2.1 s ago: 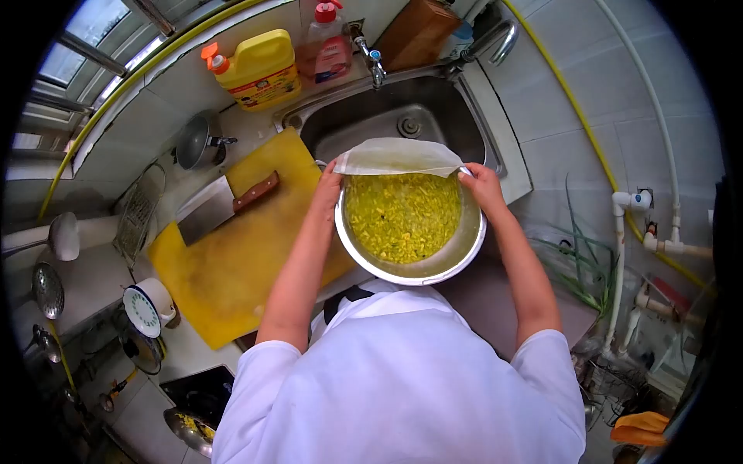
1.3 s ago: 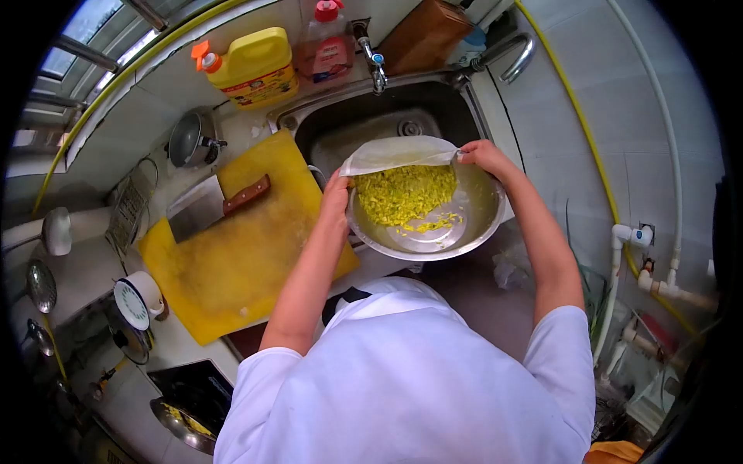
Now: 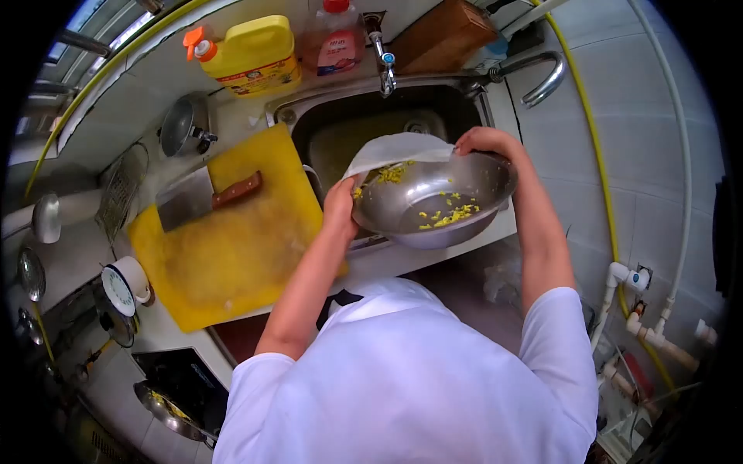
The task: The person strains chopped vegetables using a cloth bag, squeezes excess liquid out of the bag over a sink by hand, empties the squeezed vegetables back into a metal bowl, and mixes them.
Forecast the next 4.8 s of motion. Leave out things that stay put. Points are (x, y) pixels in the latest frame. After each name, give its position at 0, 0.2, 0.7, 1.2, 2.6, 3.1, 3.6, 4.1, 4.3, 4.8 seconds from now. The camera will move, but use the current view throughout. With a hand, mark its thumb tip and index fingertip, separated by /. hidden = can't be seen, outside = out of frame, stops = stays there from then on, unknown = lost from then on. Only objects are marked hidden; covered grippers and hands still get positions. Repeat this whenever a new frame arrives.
large metal bowl: (435, 197) (425, 200) (439, 199) (442, 190) (400, 144) (396, 141) (412, 160) (423, 190) (421, 202) (428, 215)
white cloth straining bag: (397, 150) (398, 158) (403, 149) (407, 139) (412, 227) (412, 227) hidden hidden hidden hidden
left hand: (352, 176)/(365, 173) (352, 182)/(360, 182) (363, 181)/(368, 175) (363, 164)/(358, 154) (417, 83)/(410, 75) (405, 79)/(413, 74) (360, 126)/(371, 105) (377, 190)/(365, 182) (381, 215)/(376, 207) (378, 241)/(380, 223)
right hand: (461, 154)/(457, 151) (459, 163)/(457, 159) (472, 164)/(468, 156) (481, 166)/(480, 158) (458, 136)/(467, 127) (455, 138)/(463, 130) (472, 161)/(479, 152) (473, 180)/(471, 172) (471, 184)/(471, 175) (437, 199)/(438, 182)

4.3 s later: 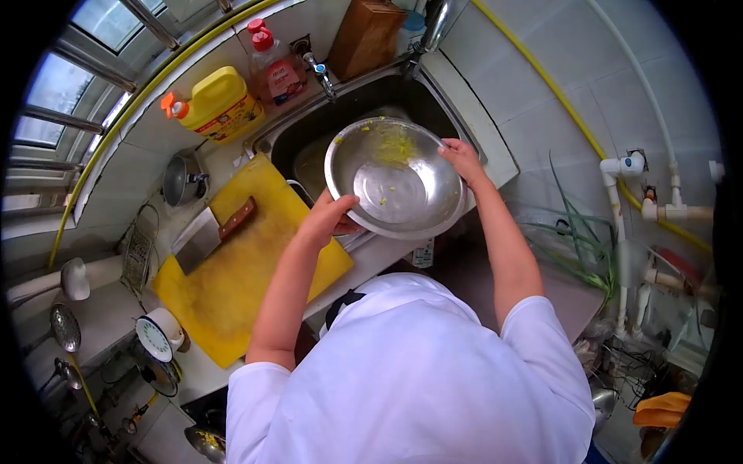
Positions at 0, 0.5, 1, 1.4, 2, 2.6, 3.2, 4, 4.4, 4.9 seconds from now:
large metal bowl: (395, 177) (398, 182) (397, 193) (388, 178) (457, 149) (473, 182) (426, 184) (346, 149) (342, 166) (351, 175)
white cloth straining bag: hidden hidden hidden hidden (363, 180) (371, 154) (345, 146) (297, 157) (294, 161) (300, 173)
left hand: (355, 193)/(354, 193) (361, 217)/(361, 205) (365, 226)/(366, 215) (366, 217)/(366, 204) (372, 174)/(370, 169) (362, 173)/(364, 156) (347, 181)/(360, 152) (341, 179)/(334, 150) (343, 186)/(333, 156) (358, 182)/(329, 167)
right hand: (438, 149)/(436, 143) (407, 169)/(403, 155) (396, 171)/(397, 170) (459, 176)/(480, 152) (506, 187)/(509, 178) (526, 213)/(527, 202) (489, 188)/(485, 167) (398, 135)/(407, 99) (400, 167)/(408, 123) (427, 188)/(441, 145)

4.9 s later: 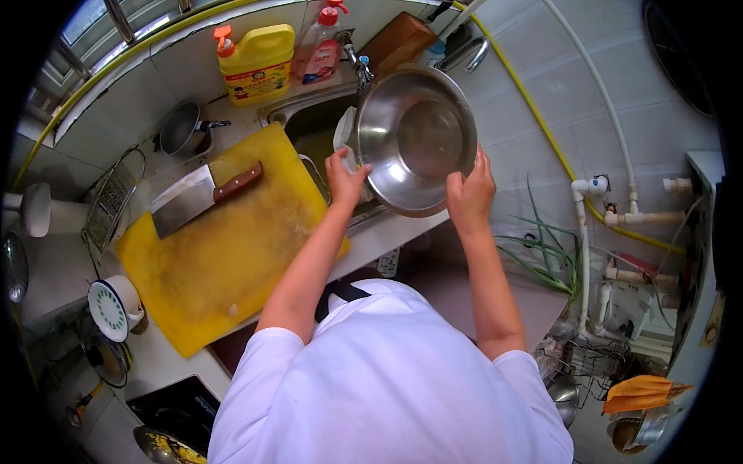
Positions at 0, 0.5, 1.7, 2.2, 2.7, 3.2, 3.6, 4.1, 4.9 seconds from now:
large metal bowl: (416, 140) (436, 139) (198, 245) stops
white cloth straining bag: (346, 137) (351, 139) (358, 140) (375, 143) (397, 134) (395, 139) (396, 138) (395, 142) (418, 139)
chopped yellow-green vegetables: hidden hidden hidden (374, 141) (391, 140) hidden hidden hidden (392, 156)
left hand: (370, 169)/(345, 150) (357, 159)/(346, 159) (355, 177)/(351, 163) (332, 148)/(321, 131) (347, 126)/(353, 124) (344, 119)/(349, 119) (342, 115)/(344, 118) (337, 104)/(344, 104) (486, 126)/(487, 116)
right hand: (460, 170)/(476, 139) (485, 184)/(498, 159) (328, 156)/(321, 152) (410, 148)/(406, 142) (441, 135)/(432, 134) (446, 134)/(436, 135) (458, 134)/(449, 135) (462, 127)/(454, 127) (412, 186)/(439, 146)

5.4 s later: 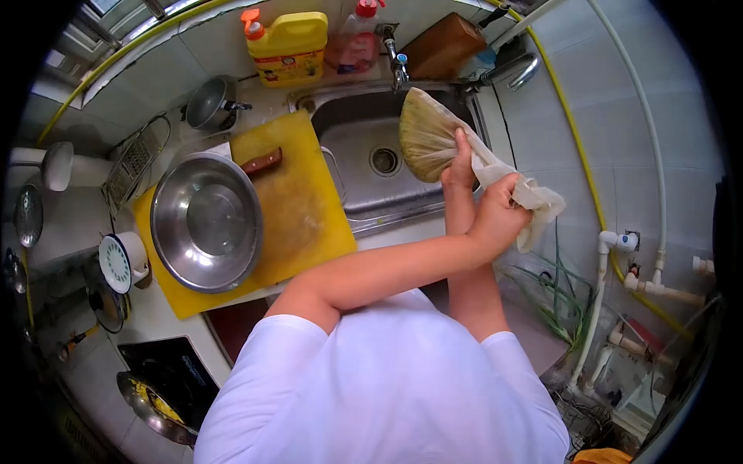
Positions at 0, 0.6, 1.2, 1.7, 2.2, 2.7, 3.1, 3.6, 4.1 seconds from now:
white cloth straining bag: (453, 147) (453, 157) (468, 156) (462, 156) (447, 160) (462, 135) (454, 152) (453, 142) (461, 144)
chopped yellow-green vegetables: (426, 142) (424, 147) (422, 151) (409, 129) (409, 123) (412, 122) (423, 153) (420, 152) (417, 159)
left hand: (533, 207)/(535, 196) (420, 134)/(411, 120) (393, 118)/(403, 119) (424, 145)/(407, 116) (420, 126)/(404, 122) (428, 141)/(416, 140) (384, 120)/(381, 116) (429, 151)/(421, 104) (435, 135)/(421, 122)
right hand: (435, 140)/(447, 127) (473, 123)/(462, 125) (460, 99)/(453, 117) (418, 108)/(424, 121) (428, 130)/(434, 122) (443, 97)/(436, 113) (479, 105)/(476, 132) (447, 96)/(445, 119) (434, 107)/(431, 121)

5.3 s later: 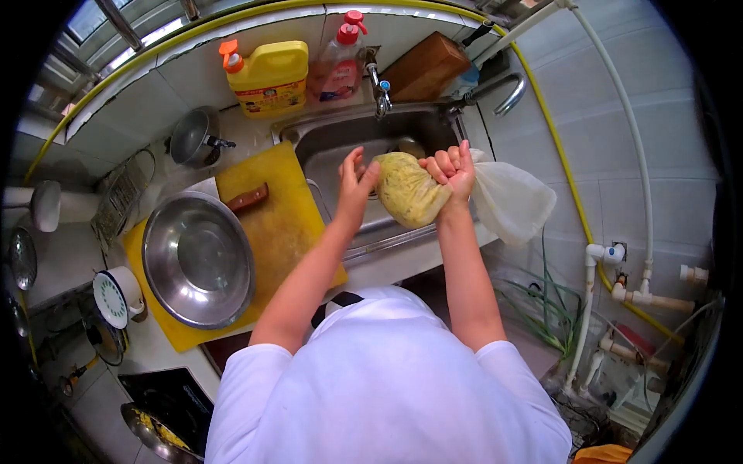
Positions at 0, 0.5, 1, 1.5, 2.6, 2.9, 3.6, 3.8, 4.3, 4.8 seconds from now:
white cloth straining bag: (435, 188) (431, 176) (443, 163) (445, 162) (430, 198) (431, 186) (433, 172) (430, 172) (442, 163) (435, 188)
left hand: (372, 162)/(364, 150) (411, 202)/(390, 121) (420, 178)/(404, 150) (417, 158)/(402, 152) (362, 145)/(383, 149) (399, 183)/(398, 147) (404, 161)/(391, 157) (395, 153)/(385, 155) (399, 160)/(392, 157) (410, 209)/(399, 177)
right hand: (469, 142)/(459, 170) (445, 128)/(443, 159) (429, 125)/(427, 149) (423, 128)/(414, 142) (476, 139)/(465, 168) (445, 135)/(439, 165) (409, 135)/(404, 144) (405, 136)/(404, 138) (425, 133)/(407, 150) (468, 141)/(456, 166)

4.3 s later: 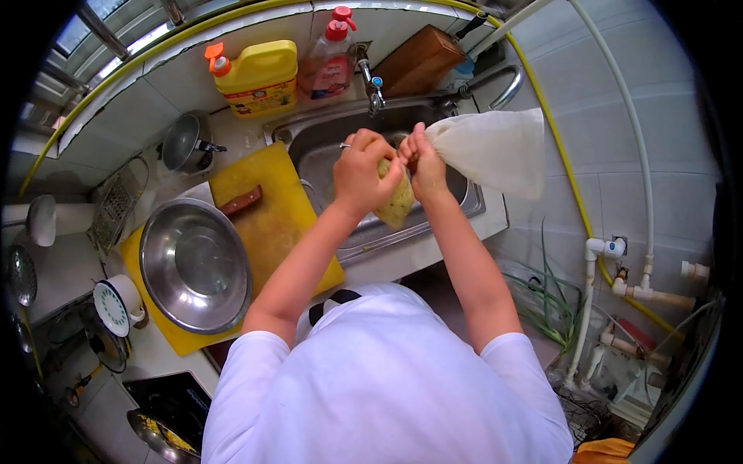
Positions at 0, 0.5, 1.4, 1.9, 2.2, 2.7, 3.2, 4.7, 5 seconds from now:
white cloth straining bag: (437, 160) (430, 186) (426, 174) (425, 167) (424, 168) (421, 175) (418, 201) (428, 166) (426, 168)
chopped yellow-green vegetables: (395, 194) (406, 187) (395, 191) (393, 189) (391, 190) (394, 173) (404, 205) (397, 193) (394, 192)
left hand: (392, 159)/(385, 156) (404, 210)/(392, 177) (405, 175)/(387, 155) (397, 158)/(381, 151) (393, 150)/(379, 152) (395, 153)/(381, 158) (362, 157)/(371, 148) (395, 147)/(387, 152) (381, 138)/(384, 154)
right hand: (419, 130)/(401, 147) (463, 137)/(451, 163) (415, 142)/(408, 157) (403, 140)/(398, 146) (400, 144)/(398, 144) (439, 137)/(424, 156) (461, 148)/(451, 175) (408, 132)/(410, 132) (408, 137)/(409, 139)

